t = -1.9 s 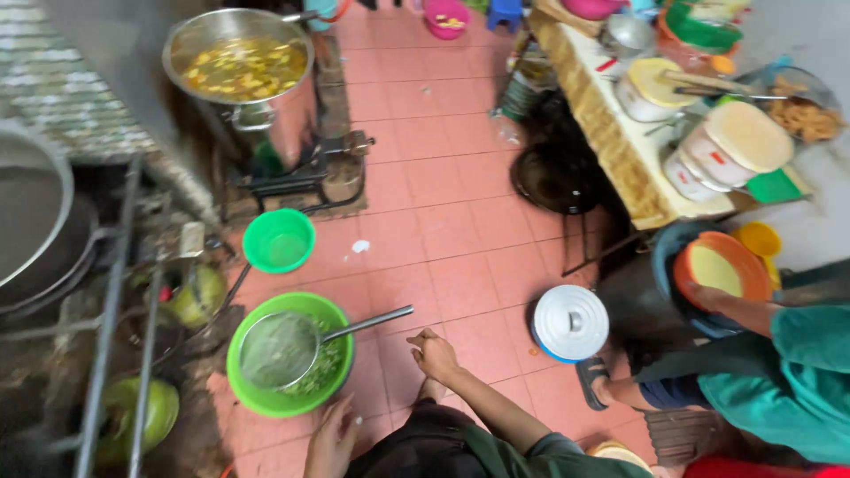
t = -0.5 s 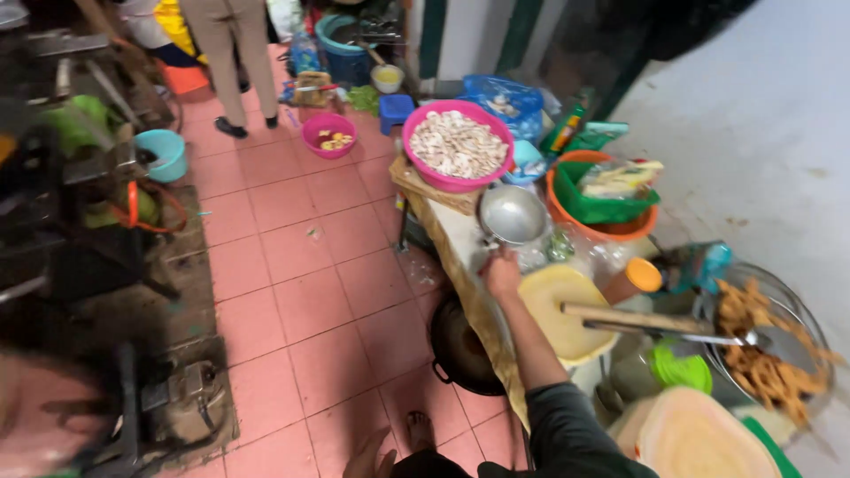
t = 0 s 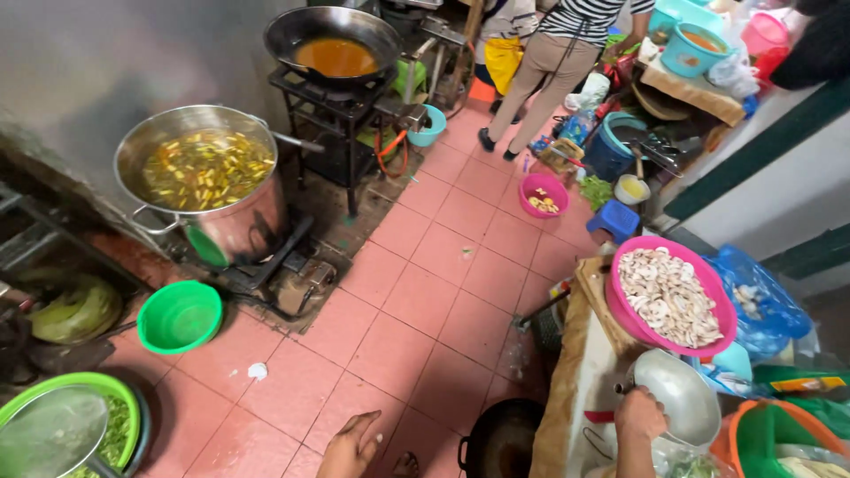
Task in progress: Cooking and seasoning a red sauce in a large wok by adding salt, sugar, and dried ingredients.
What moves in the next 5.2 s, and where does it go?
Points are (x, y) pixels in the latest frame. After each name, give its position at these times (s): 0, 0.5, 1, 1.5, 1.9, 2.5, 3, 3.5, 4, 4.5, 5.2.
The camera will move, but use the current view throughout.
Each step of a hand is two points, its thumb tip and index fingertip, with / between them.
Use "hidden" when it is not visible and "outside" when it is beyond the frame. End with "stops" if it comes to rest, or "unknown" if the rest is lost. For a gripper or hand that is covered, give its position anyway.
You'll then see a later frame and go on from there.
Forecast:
small aluminium saucepan with spout: (675, 396) outside hidden hidden hidden hidden hidden hidden hidden hidden hidden
left hand: (377, 439)/(378, 410) outside outside outside outside outside outside outside outside outside outside
right hand: (629, 395)/(637, 393) outside outside outside outside outside outside outside outside outside outside

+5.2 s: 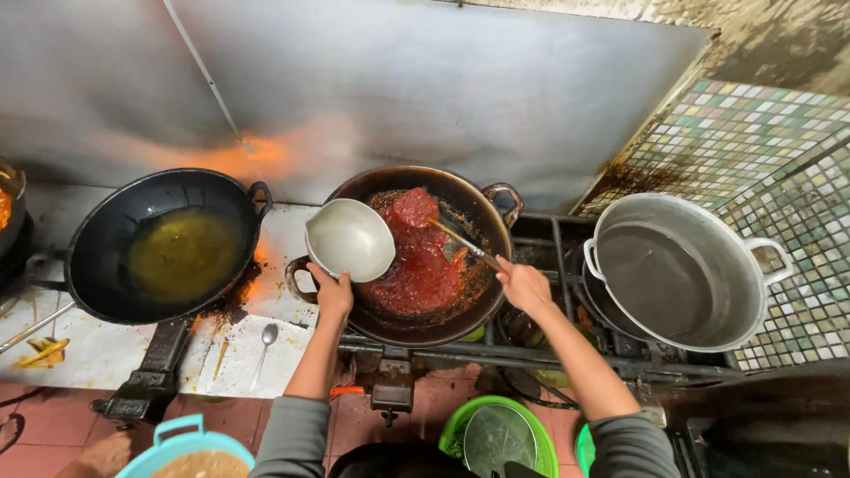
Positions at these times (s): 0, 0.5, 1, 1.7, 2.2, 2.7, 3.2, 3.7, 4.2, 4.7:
small aluminium saucepan with spout: (351, 240) (419, 220) (383, 224) (371, 230) (389, 237) (359, 247) (347, 249) (364, 256) (373, 255) (338, 250)
long metal spatula with wooden handle: (460, 239) (489, 243) (517, 239) (457, 236) (445, 258) (485, 258) (427, 247) (433, 256) (471, 258) (435, 271)
left hand: (346, 270)/(304, 261) (407, 242)/(376, 236) (373, 249)/(345, 241) (360, 256)/(326, 247) (377, 260)/(347, 255) (349, 274)/(320, 269) (336, 278)/(306, 271) (354, 280)/(324, 279) (361, 280)/(335, 277) (331, 282)/(323, 275)
right hand: (501, 273)/(498, 256) (556, 294)/(537, 264) (560, 275)/(556, 257) (491, 273)/(490, 256) (513, 315)/(493, 283) (528, 294)/(528, 277) (458, 280)/(459, 264) (499, 305)/(483, 279) (523, 299)/(520, 277) (466, 300)/(468, 290)

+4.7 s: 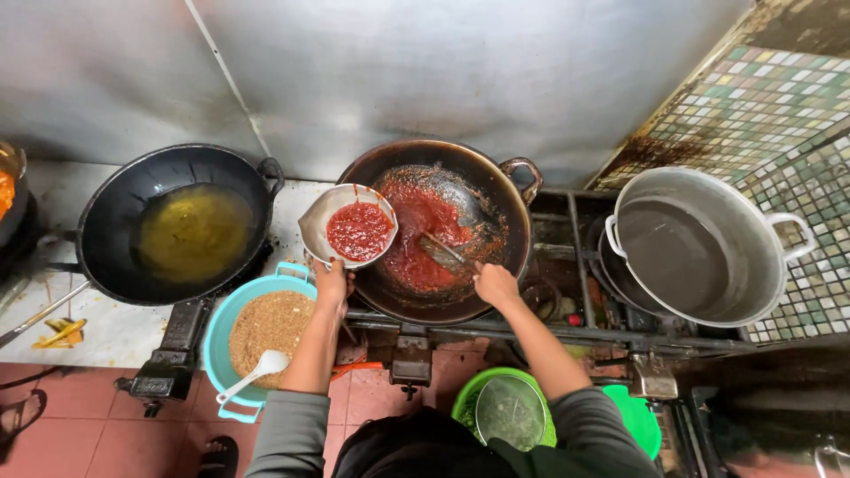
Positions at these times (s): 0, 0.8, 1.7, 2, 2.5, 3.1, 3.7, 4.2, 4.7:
small aluminium saucepan with spout: (348, 227) (392, 227) (377, 229) (373, 238) (389, 229) (359, 227) (345, 236) (384, 230) (383, 230)
long metal spatula with wooden handle: (445, 248) (458, 244) (460, 232) (441, 217) (456, 242) (509, 258) (429, 222) (456, 241) (492, 228)
left hand: (341, 260)/(333, 253) (380, 251)/(354, 249) (363, 259)/(340, 248) (359, 269)/(333, 260) (375, 253)/(350, 249) (346, 256)/(336, 245) (330, 267)/(310, 249) (368, 254)/(349, 249) (368, 253)/(344, 249)
right hand: (477, 278)/(478, 268) (528, 288)/(507, 259) (489, 270)/(492, 256) (475, 256)/(475, 240) (531, 292)/(508, 261) (549, 268)/(550, 266) (466, 260)/(464, 243) (527, 287)/(509, 261) (551, 273)/(544, 251)

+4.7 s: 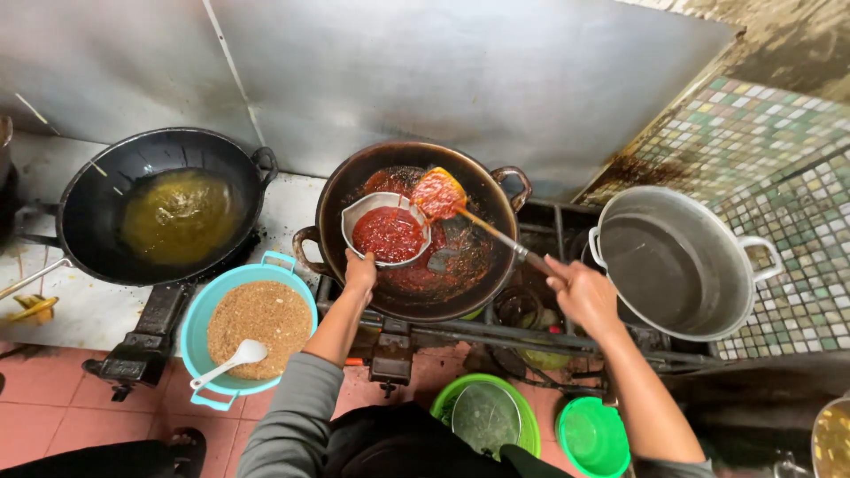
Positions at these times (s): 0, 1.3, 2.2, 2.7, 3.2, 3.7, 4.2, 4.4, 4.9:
small aluminium saucepan with spout: (386, 230) (384, 243) (379, 239) (375, 248) (375, 233) (388, 226) (335, 211) (326, 207) (355, 217)
long metal spatula with wooden handle: (494, 232) (476, 237) (509, 270) (448, 227) (458, 230) (476, 253) (457, 259) (419, 230) (464, 209)
left hand: (371, 251)/(347, 246) (367, 265)/(347, 258) (360, 264)/(350, 250) (357, 277)/(350, 261) (359, 257)/(349, 251) (369, 248)/(350, 241) (315, 240)/(303, 224) (306, 239)/(305, 232) (336, 238)/(317, 231)
right hand: (549, 280)/(544, 258) (523, 290)/(517, 268) (535, 292)/(538, 285) (475, 266)/(476, 251) (522, 288)/(509, 262) (535, 301)/(528, 279) (489, 284)/(488, 275) (448, 267)/(449, 256) (504, 250)/(500, 232)

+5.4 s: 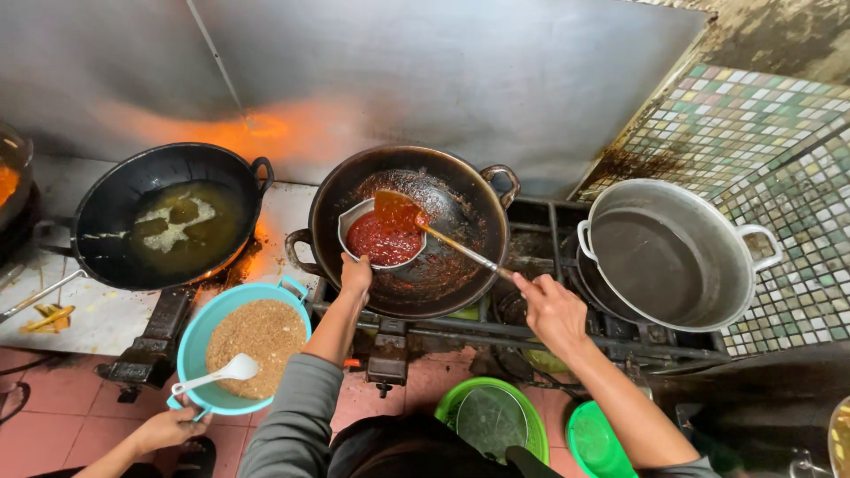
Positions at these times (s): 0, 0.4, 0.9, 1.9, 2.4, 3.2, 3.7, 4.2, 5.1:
small aluminium saucepan with spout: (382, 232) (352, 249) (309, 297) (329, 268) (360, 256) (324, 308) (418, 369) outside hidden
long metal spatula with wooden handle: (460, 248) (493, 242) (441, 193) (440, 229) (442, 259) (439, 282) (526, 337) stops
left hand: (363, 256)/(344, 252) (334, 276)/(323, 264) (288, 340)/(291, 328) (309, 299)/(292, 287) (341, 281)/(318, 277) (292, 344)/(296, 340) (376, 385)/(386, 368) outside outside
right hand: (527, 299)/(513, 277) (534, 266)/(529, 253) (481, 208)/(468, 197) (493, 268)/(485, 247) (518, 308)/(498, 290) (465, 317)/(468, 297) (495, 424)/(498, 415) outside outside

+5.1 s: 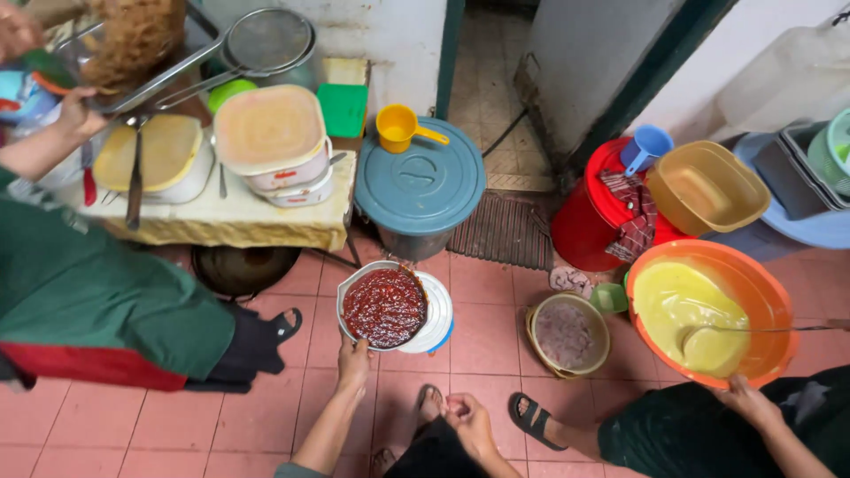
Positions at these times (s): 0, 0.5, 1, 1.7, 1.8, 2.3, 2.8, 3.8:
small aluminium saucepan with spout: (382, 305) (407, 225) (393, 194) hidden hidden hidden hidden hidden
left hand: (366, 342)/(352, 321) (394, 246)/(388, 237) (386, 214)/(371, 212) (425, 394)/(445, 373) (455, 415)/(477, 395) outside outside outside

